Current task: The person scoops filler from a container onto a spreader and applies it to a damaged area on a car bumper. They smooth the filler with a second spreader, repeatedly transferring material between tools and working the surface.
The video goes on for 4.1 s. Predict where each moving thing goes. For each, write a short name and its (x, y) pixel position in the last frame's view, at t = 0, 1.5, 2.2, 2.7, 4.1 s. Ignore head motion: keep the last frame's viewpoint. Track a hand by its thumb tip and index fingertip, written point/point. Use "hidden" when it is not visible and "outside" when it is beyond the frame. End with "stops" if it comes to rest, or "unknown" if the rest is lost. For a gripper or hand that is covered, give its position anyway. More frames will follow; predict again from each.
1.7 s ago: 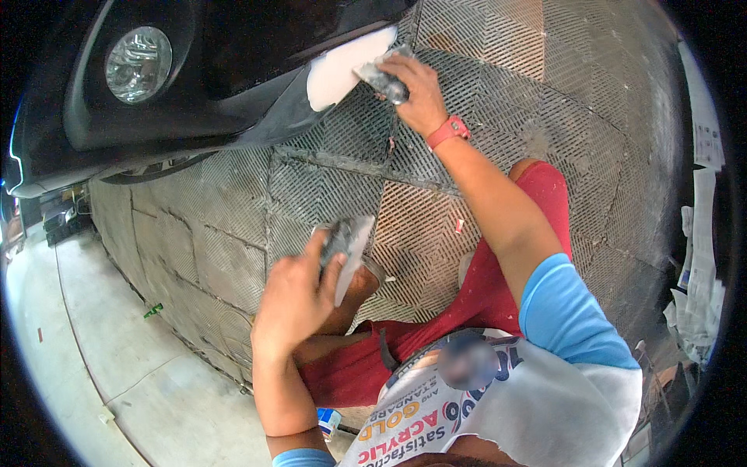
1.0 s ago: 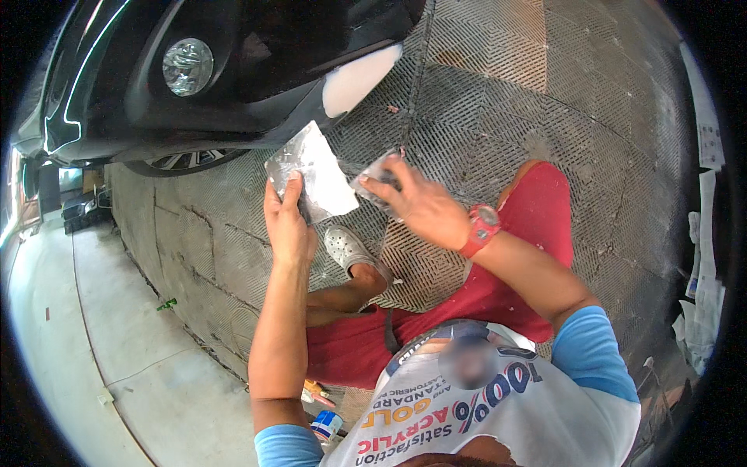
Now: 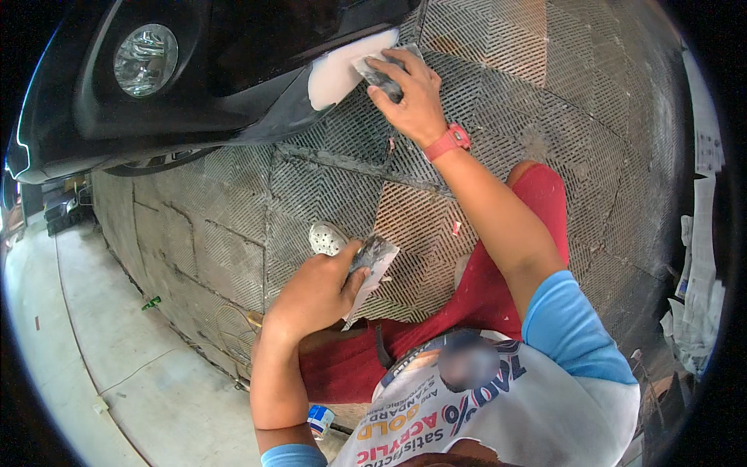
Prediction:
metal filler spreader: (370, 271) (361, 261) (361, 257) stops
metal filler spreader: (388, 72) (367, 61) (371, 103) (359, 63) (405, 84)
left hand: (368, 274)/(355, 244) (354, 279)/(346, 256) (355, 276)/(349, 250) (357, 276)/(350, 248) (351, 272)/(344, 246)
right hand: (373, 88)/(372, 60) (350, 86)/(347, 57) (355, 129)/(350, 100) (338, 90)/(332, 63) (383, 102)/(384, 77)

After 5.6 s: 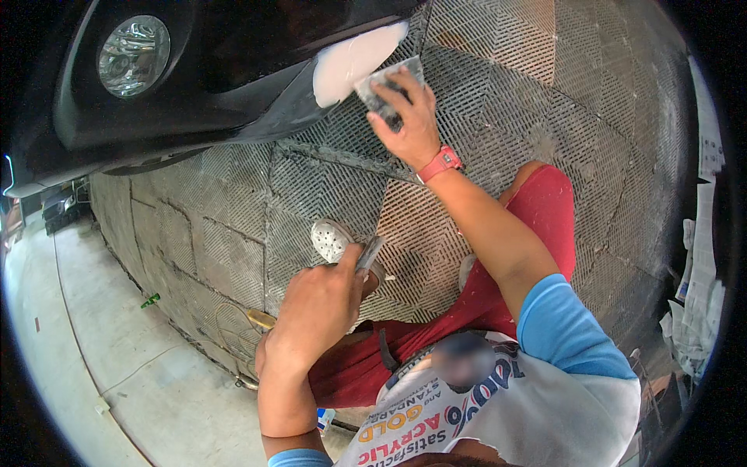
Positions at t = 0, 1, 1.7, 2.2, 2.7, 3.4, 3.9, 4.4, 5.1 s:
metal filler spreader: (369, 256) (369, 256) (366, 261) (365, 258) (366, 260) (368, 259) (366, 260) (358, 253) (279, 186)
metal filler spreader: (391, 91) (363, 100) (398, 41) (391, 81) (406, 40) (419, 64) (386, 66) (339, 136) (390, 184)
left hand: (360, 276)/(351, 259) (358, 284)/(352, 256) (356, 287)/(350, 259) (355, 285)/(348, 257) (358, 284)/(351, 258) (355, 285)/(351, 256) (357, 286)/(351, 258) (346, 267)/(337, 239) (256, 187)/(256, 173)
right hand: (368, 119)/(367, 87) (345, 133)/(339, 101) (385, 62)/(389, 32) (378, 108)/(380, 76) (398, 55)/(399, 29) (408, 73)/(419, 53) (375, 75)/(386, 55) (328, 151)/(333, 123) (384, 216)/(368, 182)

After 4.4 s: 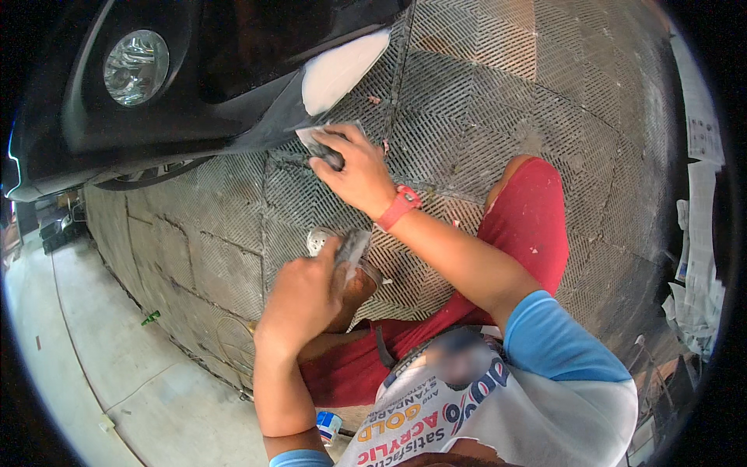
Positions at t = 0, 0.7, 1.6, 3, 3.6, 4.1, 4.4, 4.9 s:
metal filler spreader: (351, 255) (272, 193) (268, 198) (327, 206) (303, 186) (350, 220) (329, 227) (351, 231)
metal filler spreader: (328, 144) (378, 185) (337, 111) (411, 159) (370, 242) (408, 161) (396, 222) (398, 181)
left hand: (341, 268)/(330, 241) (250, 194)/(249, 181) (253, 201)/(246, 192) (317, 199)/(313, 183) (289, 189)/(289, 181) (330, 218)/(337, 204) (310, 236)/(307, 221) (324, 233)/(316, 218)
right hand: (318, 159)/(322, 131) (374, 217)/(357, 184) (333, 117)/(338, 105) (420, 175)/(399, 148) (387, 264)/(346, 267) (412, 173)/(392, 142) (416, 246)/(380, 202) (420, 211)/(374, 199)

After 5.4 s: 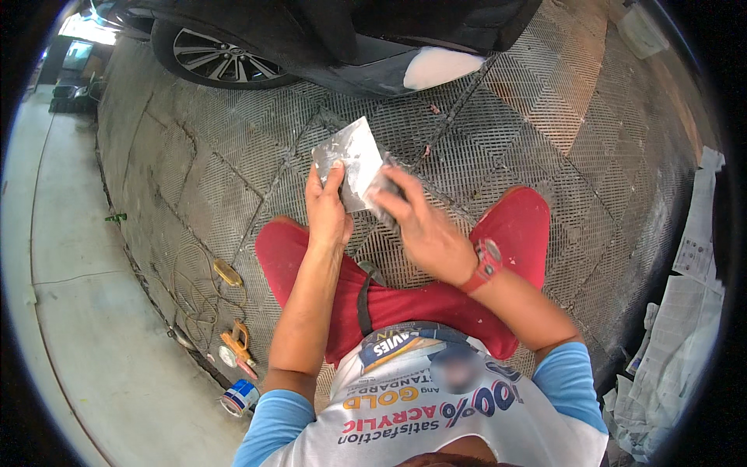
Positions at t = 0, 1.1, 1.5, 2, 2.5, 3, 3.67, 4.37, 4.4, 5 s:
metal filler spreader: (351, 165) (368, 202) (362, 195) (363, 194) (363, 196) (363, 196) (364, 197) (358, 201) (358, 202) (363, 197)
metal filler spreader: (389, 193) (411, 100) (410, 90) (412, 92) (404, 92) (422, 77) (408, 83) (426, 76) (425, 77) (441, 92)
left hand: (338, 161)/(339, 150) (369, 190)/(364, 170) (360, 185)/(357, 166) (361, 185)/(357, 165) (360, 186)/(357, 166) (360, 187)/(356, 166) (361, 187)/(358, 167) (357, 192)/(350, 172) (357, 191)/(350, 171) (359, 187)/(355, 167)
right hand: (408, 223)/(375, 197) (402, 113)/(406, 86) (389, 107)/(388, 81) (392, 110)/(390, 84) (383, 114)/(381, 87) (401, 97)/(399, 71) (386, 102)/(386, 74) (408, 95)/(408, 69) (407, 96)/(407, 70) (416, 109)/(421, 83)

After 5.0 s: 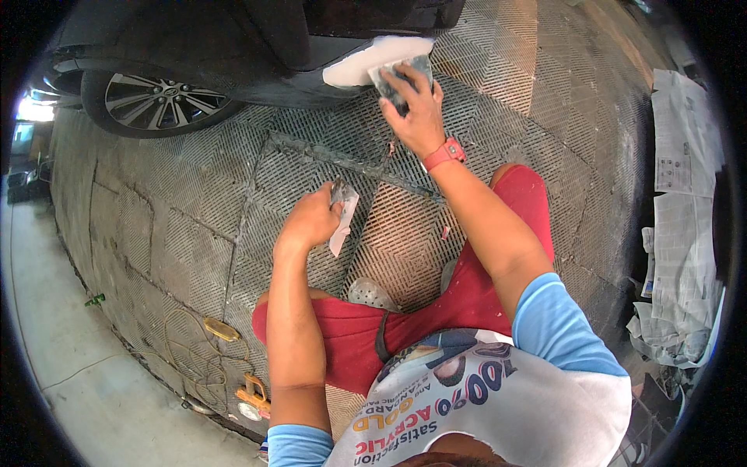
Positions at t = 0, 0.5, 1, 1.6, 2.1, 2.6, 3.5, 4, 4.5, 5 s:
metal filler spreader: (343, 214) (341, 200) (305, 156) (301, 151) (344, 213) stops
metal filler spreader: (402, 82) (386, 94) (372, 158) (365, 179) (386, 82) (386, 71) (373, 94) (368, 72) (383, 93) (386, 62)
left hand: (338, 205)/(327, 184) (335, 191)/(319, 173) (290, 153)/(286, 147) (291, 152)/(282, 148) (337, 205)/(325, 185) stops
right hand: (379, 106)/(378, 77) (368, 115)/(370, 86) (376, 159)/(365, 139) (361, 208)/(344, 182) (374, 94)/(376, 67) (367, 92)/(365, 63) (357, 126)/(347, 100) (348, 101)/(340, 75) (369, 120)/(360, 94) (370, 86)/(367, 57)

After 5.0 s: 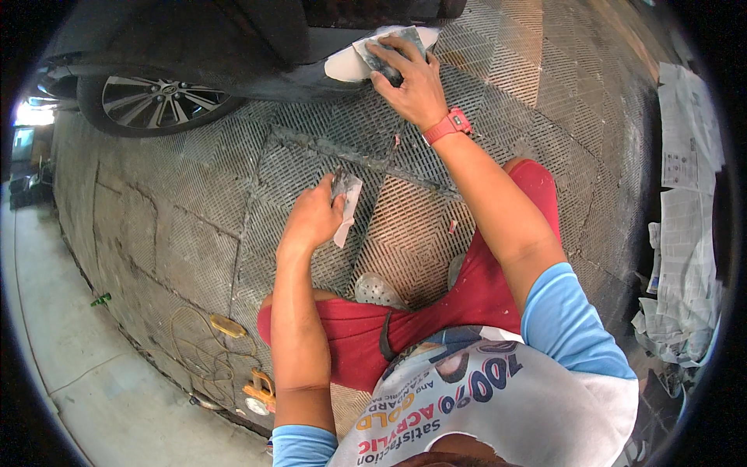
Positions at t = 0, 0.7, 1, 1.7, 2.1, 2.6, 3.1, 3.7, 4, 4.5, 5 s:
metal filler spreader: (347, 204) (349, 205) (349, 205) (349, 205) (348, 208) (351, 205) (353, 208) (355, 207) (356, 210) (352, 213) (362, 209)
metal filler spreader: (390, 54) (403, 67) (398, 52) (413, 82) (405, 47) (398, 89) (406, 47) (398, 95) (425, 54) (415, 64) (447, 78)
left hand: (343, 197)/(328, 176) (343, 198)/(330, 176) (341, 199)/(330, 178) (343, 198)/(331, 178) (342, 200)/(330, 180) (347, 198)/(336, 179) (347, 201)/(336, 181) (350, 200)/(340, 181) (351, 203)/(340, 184) (350, 208)/(338, 190) (357, 204)/(347, 184)
right hand: (374, 79)/(370, 49) (387, 86)/(388, 57) (388, 65)/(388, 40) (390, 99)/(395, 70) (389, 63)/(392, 36) (381, 112)/(383, 84) (394, 59)/(394, 34) (385, 116)/(383, 88) (411, 66)/(415, 40) (401, 77)/(406, 51) (450, 63)/(447, 59)

